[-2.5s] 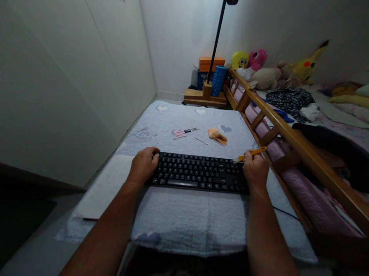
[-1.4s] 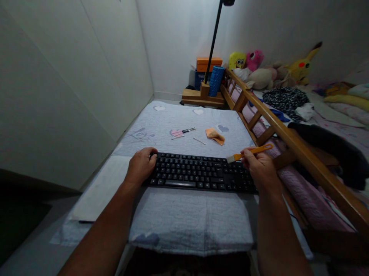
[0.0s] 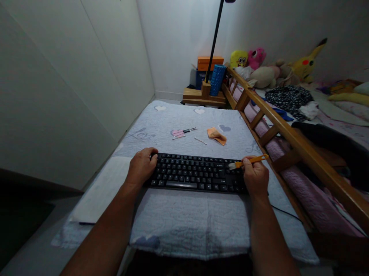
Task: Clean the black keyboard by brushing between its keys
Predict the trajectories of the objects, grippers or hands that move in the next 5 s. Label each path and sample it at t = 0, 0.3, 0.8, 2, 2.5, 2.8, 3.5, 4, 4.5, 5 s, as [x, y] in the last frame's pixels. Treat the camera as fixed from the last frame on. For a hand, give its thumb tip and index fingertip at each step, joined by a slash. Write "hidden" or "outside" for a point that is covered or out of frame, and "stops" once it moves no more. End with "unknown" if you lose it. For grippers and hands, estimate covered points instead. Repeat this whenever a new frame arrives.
small orange-handled brush: [247, 162] [249, 162] [255, 162] [247, 165] [262, 165] [260, 164] [262, 165] [248, 163] [237, 167] [241, 171]
right hand: [245, 158]/[241, 161] [245, 158]/[241, 162] [253, 159]/[248, 163] [244, 161]/[241, 165] [259, 162]/[254, 163] [258, 160]/[253, 164] [259, 161]/[255, 164] [242, 159]/[240, 161] [232, 167]/[228, 167] [236, 171]/[232, 173]

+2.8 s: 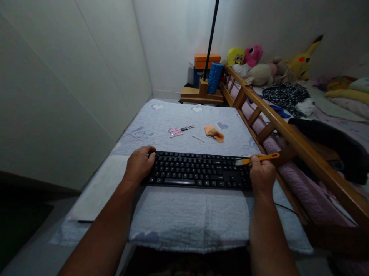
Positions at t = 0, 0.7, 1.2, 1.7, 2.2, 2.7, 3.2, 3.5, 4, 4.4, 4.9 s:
small orange-handled brush: [257, 159] [259, 161] [245, 158] [234, 163] [238, 167] [235, 166] [240, 166] [237, 166] [233, 170] [239, 169] [241, 162]
right hand: [254, 156]/[250, 160] [256, 157]/[252, 160] [239, 155]/[237, 157] [229, 163]/[226, 164] [232, 167]/[229, 169] [230, 166]/[226, 168] [233, 166]/[230, 169] [232, 167]/[229, 170] [228, 172]/[223, 173] [234, 170]/[232, 173] [236, 161]/[233, 162]

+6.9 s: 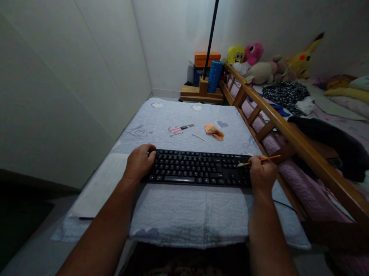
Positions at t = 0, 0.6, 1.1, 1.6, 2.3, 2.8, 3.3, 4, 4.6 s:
small orange-handled brush: [258, 160] [262, 161] [259, 165] [259, 164] [262, 170] [262, 169] [270, 173] stops
right hand: [254, 158]/[249, 160] [255, 157]/[252, 163] [254, 161]/[251, 169] [254, 159]/[250, 163] [257, 166]/[255, 175] [257, 165]/[253, 173] [263, 167]/[258, 174] stops

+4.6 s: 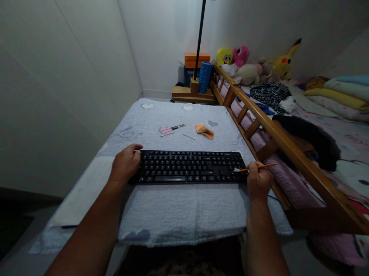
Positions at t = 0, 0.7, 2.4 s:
left hand: [140, 151]/[144, 148] [137, 148]/[135, 145] [142, 147]/[140, 143]

